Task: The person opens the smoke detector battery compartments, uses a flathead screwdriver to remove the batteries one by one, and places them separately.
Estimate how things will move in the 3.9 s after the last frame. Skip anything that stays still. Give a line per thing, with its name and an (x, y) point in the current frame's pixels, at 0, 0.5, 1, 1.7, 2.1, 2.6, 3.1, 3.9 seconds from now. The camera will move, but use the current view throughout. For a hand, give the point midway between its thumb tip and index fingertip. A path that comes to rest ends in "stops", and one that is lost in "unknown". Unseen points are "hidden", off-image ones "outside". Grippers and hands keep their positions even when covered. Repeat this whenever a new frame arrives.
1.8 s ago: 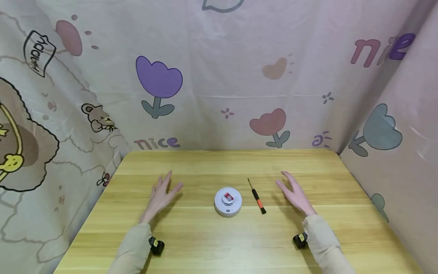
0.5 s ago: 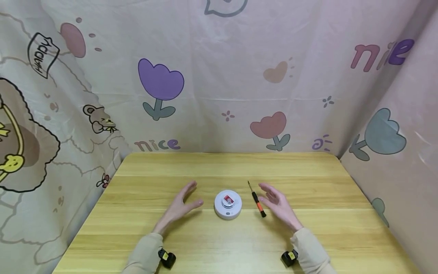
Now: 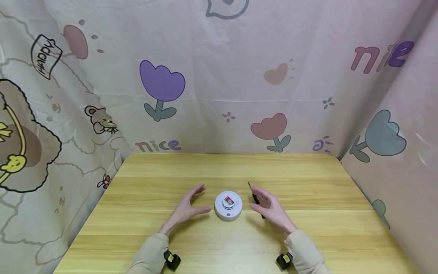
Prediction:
left hand: (202, 198) (207, 202) (211, 206) (215, 208) stops
right hand: (247, 198) (239, 202) (235, 204) (233, 206) stops

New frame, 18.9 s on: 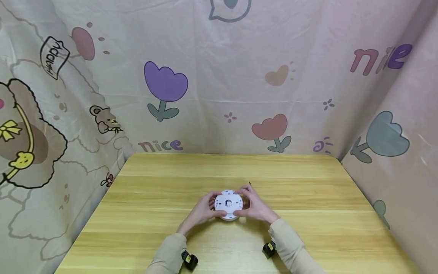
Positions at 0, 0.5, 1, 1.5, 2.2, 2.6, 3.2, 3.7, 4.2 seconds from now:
white mounting plate cover: (229, 203) (229, 203) (231, 202) (237, 200) (248, 195) (254, 194) (267, 191) (275, 190) (280, 191)
right hand: (229, 207) (229, 206) (232, 206) (237, 203) (248, 201) (255, 199) (269, 197) (277, 195) (282, 196)

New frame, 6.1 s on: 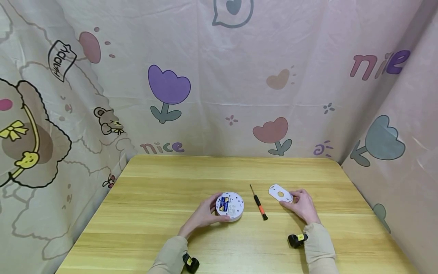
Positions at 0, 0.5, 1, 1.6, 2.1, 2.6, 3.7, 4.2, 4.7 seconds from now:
right hand: (283, 201) (283, 199) (284, 194) (285, 193) (284, 192) (273, 192) (257, 206) (255, 209) (254, 210)

